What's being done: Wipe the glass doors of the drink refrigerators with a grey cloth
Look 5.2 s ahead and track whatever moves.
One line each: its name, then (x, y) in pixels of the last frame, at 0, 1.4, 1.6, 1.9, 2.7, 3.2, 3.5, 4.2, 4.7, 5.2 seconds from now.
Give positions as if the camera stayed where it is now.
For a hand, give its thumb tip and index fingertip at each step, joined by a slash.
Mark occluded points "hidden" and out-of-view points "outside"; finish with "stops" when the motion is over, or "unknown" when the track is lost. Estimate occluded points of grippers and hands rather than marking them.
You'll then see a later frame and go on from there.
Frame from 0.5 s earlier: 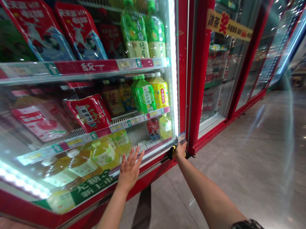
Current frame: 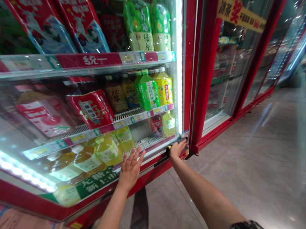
grey and yellow cloth: (177, 146) (156, 148) (144, 150) (156, 165) (126, 164) (115, 181) (91, 193) (55, 207) (96, 207) (112, 195)
left hand: (139, 165)/(145, 153) (113, 183)/(115, 169) (113, 185)/(114, 169) (104, 190)/(105, 175) (88, 201)/(86, 183) (72, 220)/(66, 200) outside/(59, 212) outside outside outside/(62, 227)
right hand: (177, 143)/(186, 138) (160, 157)/(148, 159) (147, 162)/(134, 163) (157, 173)/(146, 179) (129, 175)/(115, 179) (116, 195)/(104, 200) (93, 209)/(72, 217) (57, 228)/outside (95, 225)/(83, 228) (111, 212)/(97, 218)

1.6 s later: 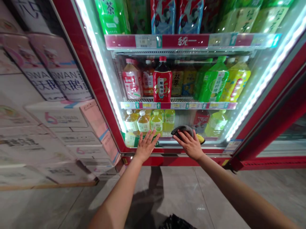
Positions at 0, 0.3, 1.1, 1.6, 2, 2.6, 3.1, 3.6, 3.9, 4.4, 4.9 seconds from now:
grey and yellow cloth: (185, 132) (191, 150) (169, 136) (158, 143) (142, 142) (124, 138) (140, 153) (151, 152) (153, 127) (164, 139) (180, 138)
left hand: (154, 146)/(159, 135) (148, 146)/(153, 136) (138, 147)/(141, 134) (128, 152)/(129, 138) (123, 156)/(124, 143) (114, 167)/(118, 155) (113, 170)/(118, 156) (118, 166)/(124, 152) (128, 156)/(134, 142) (142, 148)/(149, 137) (155, 145)/(164, 135)
right hand: (184, 144)/(174, 138) (189, 157)/(180, 156) (168, 145)/(159, 142) (156, 153)/(148, 152) (141, 152)/(131, 150) (123, 151)/(112, 147) (138, 163)/(131, 161) (148, 162)/(139, 160) (152, 140)/(141, 135) (165, 149)/(156, 148) (181, 147)/(172, 146)

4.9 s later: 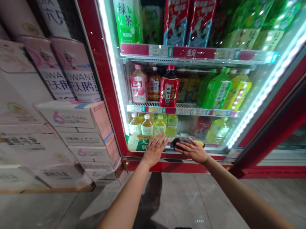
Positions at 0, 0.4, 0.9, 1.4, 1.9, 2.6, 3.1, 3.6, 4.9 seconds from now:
grey and yellow cloth: (184, 142) (201, 145) (218, 145) (227, 136) (239, 124) (170, 125) (126, 116) (123, 119) (92, 33)
left hand: (159, 148)/(169, 139) (171, 148)/(181, 140) (178, 150)/(191, 142) (176, 150)/(189, 142) (170, 143)/(180, 134) (135, 141)/(136, 125) (119, 141)/(116, 127) (108, 148)/(112, 135) (101, 92)/(90, 66)
right hand: (184, 152)/(175, 150) (203, 152)/(193, 151) (218, 143)/(230, 142) unknown

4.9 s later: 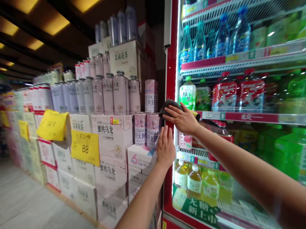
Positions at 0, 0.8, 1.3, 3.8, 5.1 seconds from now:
grey and yellow cloth: (174, 108) (183, 25) outside hidden hidden
red-framed glass fridge door with a neon logo: (241, 102) (241, 102) outside outside hidden
left hand: (170, 141)/(171, 127) (178, 68)/(172, 49) outside unknown
right hand: (172, 121)/(163, 116) (180, 42)/(169, 27) outside unknown

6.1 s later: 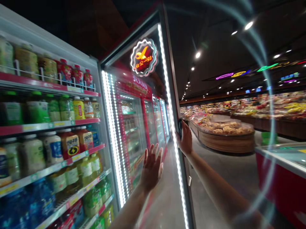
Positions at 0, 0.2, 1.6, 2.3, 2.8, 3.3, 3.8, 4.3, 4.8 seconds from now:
grey and yellow cloth: (181, 128) (182, 127) (177, 113) (163, 98) (172, 84) (165, 93) (160, 96) stops
red-framed glass fridge door with a neon logo: (143, 146) (144, 139) (137, 115) (139, 112) (141, 110) (139, 111) (138, 112) stops
left hand: (159, 162)/(162, 149) (156, 153)/(159, 141) (159, 123)/(157, 117) (155, 115)/(154, 109) stops
right hand: (176, 131)/(181, 120) (178, 130)/(182, 120) (176, 112)/(179, 109) (161, 102)/(159, 98) (168, 88)/(167, 85) (165, 96)/(163, 92) (159, 99)/(156, 95) (159, 100)/(156, 96) (160, 98)/(157, 94)

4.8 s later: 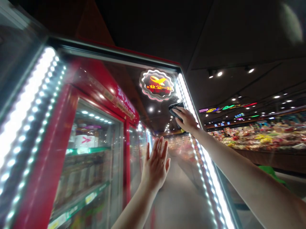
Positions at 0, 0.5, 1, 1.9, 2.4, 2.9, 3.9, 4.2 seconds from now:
grey and yellow cloth: (178, 111) (174, 108) (167, 107) (145, 113) (130, 118) (113, 123) (69, 116) (78, 107)
red-framed glass fridge door with a neon logo: (120, 156) (121, 163) (118, 166) (115, 172) (121, 177) (121, 192) (110, 190) (108, 184)
left hand: (169, 159)/(168, 142) (163, 161)/(168, 147) (120, 167)/(126, 150) (115, 171)/(115, 153) (116, 174)/(116, 154) (100, 191)/(106, 168) (60, 212)/(60, 185) (60, 214)/(62, 186)
right hand: (175, 118)/(170, 109) (170, 111)/(166, 106) (163, 110)/(159, 103) (140, 117)/(135, 114) (127, 124)/(120, 121) (110, 130)/(101, 125) (61, 125)/(48, 120) (65, 110)/(59, 104)

